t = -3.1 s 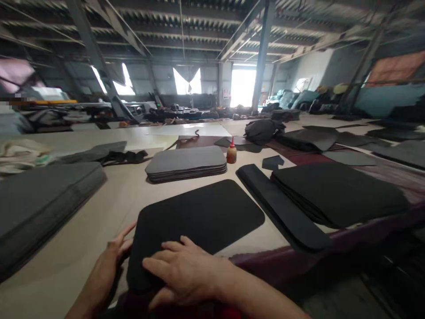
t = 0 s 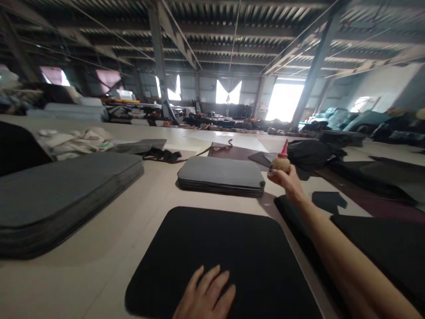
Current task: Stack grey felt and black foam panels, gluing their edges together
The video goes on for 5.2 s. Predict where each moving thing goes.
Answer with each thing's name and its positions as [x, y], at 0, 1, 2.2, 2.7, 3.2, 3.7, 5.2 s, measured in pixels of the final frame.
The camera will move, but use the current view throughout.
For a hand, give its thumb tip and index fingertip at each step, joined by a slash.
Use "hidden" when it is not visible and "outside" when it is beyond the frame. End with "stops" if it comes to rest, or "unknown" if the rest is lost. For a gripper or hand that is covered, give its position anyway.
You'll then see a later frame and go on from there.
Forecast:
glue bottle with red nozzle: [280, 165] [180, 274] [176, 245] [188, 207] [197, 201] [240, 203] [349, 276]
left hand: [225, 311]/[234, 291] outside/[239, 293] outside/[239, 291] outside/[239, 291] outside/[241, 290] outside/[242, 289] [200, 282]/[197, 226]
right hand: [274, 170]/[279, 166] [179, 275]/[185, 255] [174, 240]/[177, 230] [185, 203]/[189, 198] [193, 195]/[198, 191] [238, 196]/[242, 192] [357, 266]/[351, 255]

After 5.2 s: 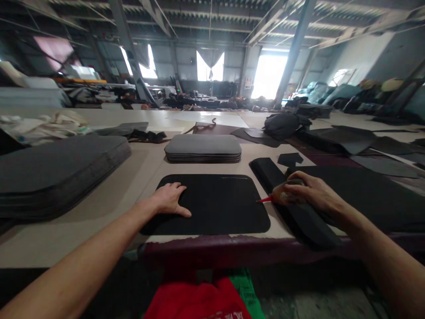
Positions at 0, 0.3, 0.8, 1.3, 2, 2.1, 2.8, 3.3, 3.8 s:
glue bottle with red nozzle: [284, 195] [283, 192] [274, 181] [299, 220] [258, 220] [245, 219] [172, 217] [223, 191] [293, 212]
left hand: [190, 216]/[185, 187] [190, 216]/[185, 187] [190, 216]/[185, 187] [190, 215]/[185, 187] [186, 199]/[184, 187] [184, 193]/[184, 185] [182, 188]/[184, 186] stops
right hand: [286, 185]/[286, 183] [284, 184]/[285, 182] [274, 175]/[277, 172] [302, 210]/[300, 206] [259, 210]/[260, 205] [246, 209]/[247, 203] [175, 209]/[174, 203] [226, 184]/[229, 181] [299, 203]/[300, 200]

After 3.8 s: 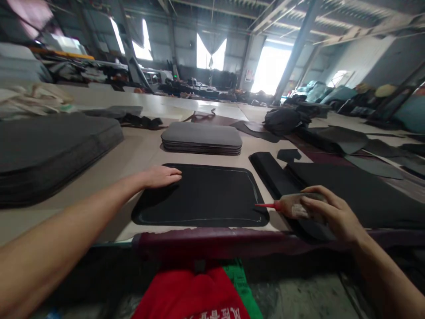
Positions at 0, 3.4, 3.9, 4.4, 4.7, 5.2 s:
glue bottle with red nozzle: [296, 206] [254, 131] [248, 139] stops
right hand: [302, 198]/[302, 195] [252, 136]/[257, 135] [256, 144]/[258, 143] [270, 169]/[273, 170] [273, 169]/[273, 170] [276, 167]/[273, 169]

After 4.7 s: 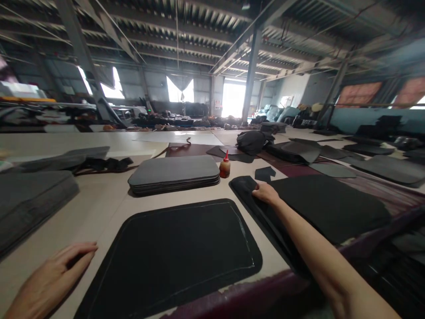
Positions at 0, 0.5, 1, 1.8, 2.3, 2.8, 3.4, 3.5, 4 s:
long black fabric strip: [271, 215] [271, 217] [271, 214] [270, 217] [270, 218] [270, 218] [271, 231] [271, 240] [287, 276]
left hand: [92, 253]/[96, 250] [91, 252]/[96, 250] [90, 251]/[96, 251] [91, 252]/[97, 251] [92, 252]/[97, 251] [92, 251]/[97, 250] [134, 240]/[142, 238] [168, 223]/[183, 229] [270, 246]/[271, 238]
right hand: [255, 193]/[255, 194] [257, 191]/[255, 193] [258, 189]/[256, 192] [255, 189]/[255, 190] [249, 189]/[254, 187] [254, 188]/[254, 192] [253, 210]/[254, 214] [251, 227]/[250, 232] [275, 299]/[267, 224]

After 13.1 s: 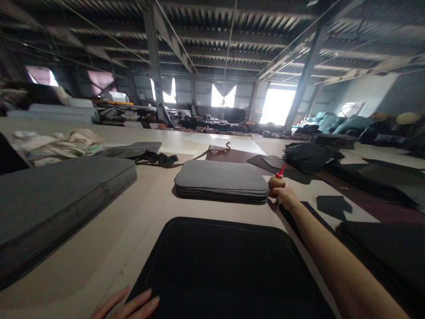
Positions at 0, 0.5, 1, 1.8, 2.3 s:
glue bottle with red nozzle: hidden hidden [277, 253] outside outside
long black fabric strip: [226, 306] [226, 306] [226, 306] outside outside

